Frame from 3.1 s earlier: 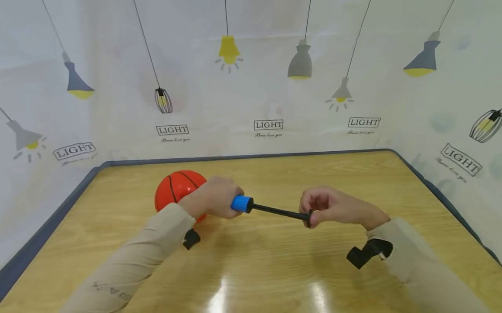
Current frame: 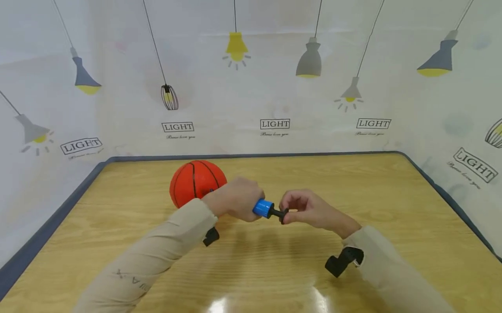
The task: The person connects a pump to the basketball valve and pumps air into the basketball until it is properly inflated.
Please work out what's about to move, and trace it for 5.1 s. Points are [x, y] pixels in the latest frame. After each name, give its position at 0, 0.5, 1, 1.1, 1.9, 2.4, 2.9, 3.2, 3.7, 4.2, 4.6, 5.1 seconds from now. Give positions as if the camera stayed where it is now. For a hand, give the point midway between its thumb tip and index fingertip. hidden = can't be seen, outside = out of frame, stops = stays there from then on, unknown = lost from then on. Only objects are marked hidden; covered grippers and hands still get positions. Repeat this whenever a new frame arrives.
small orange basketball: [198, 186] [196, 189] [189, 193] [189, 191] [197, 192] [205, 198] [212, 196] [225, 181] [228, 174] [231, 176] [232, 180] [244, 182]
blue hand pump with black plunger: [253, 205] [251, 200] [244, 201] [246, 203] [253, 209] [264, 217] [266, 212] [274, 197] [274, 193] [277, 204] [274, 213] [278, 210]
left hand: [256, 209] [255, 205] [246, 205] [248, 206] [255, 210] [259, 215] [266, 211] [248, 191] [234, 173] [236, 176] [238, 182] [246, 183]
right hand: [284, 214] [297, 215] [310, 220] [302, 218] [276, 205] [268, 220] [274, 212] [283, 200] [285, 198] [286, 208] [275, 204] [272, 198]

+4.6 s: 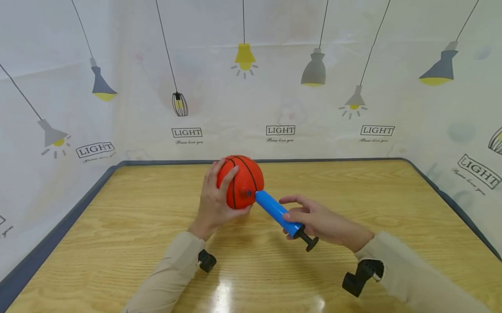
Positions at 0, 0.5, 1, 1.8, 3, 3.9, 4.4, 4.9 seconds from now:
small orange basketball: [240, 183] [251, 185] [249, 183] [251, 181] [252, 174] [252, 176] [254, 180] [257, 182]
blue hand pump with black plunger: [280, 215] [284, 213] [280, 217] [280, 211] [280, 223] [286, 217] [291, 215] [297, 223]
left hand: [245, 185] [253, 186] [253, 180] [258, 180] [260, 181] [263, 180] [265, 185] [267, 188]
right hand: [281, 206] [278, 200] [274, 205] [272, 198] [269, 203] [275, 202] [279, 207] [283, 208]

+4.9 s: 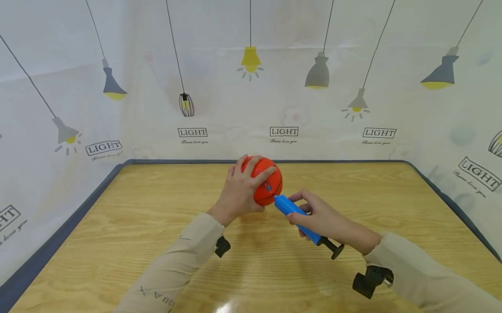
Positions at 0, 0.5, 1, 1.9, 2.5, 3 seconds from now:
small orange basketball: [261, 181] [266, 183] [272, 186] [254, 184] [252, 189] [248, 192]
blue hand pump with black plunger: [300, 220] [306, 224] [312, 227] [350, 230] [302, 209] [294, 214]
left hand: [271, 187] [275, 189] [280, 191] [263, 188] [259, 193] [254, 196]
right hand: [287, 205] [292, 210] [297, 212] [330, 213] [295, 193] [288, 200]

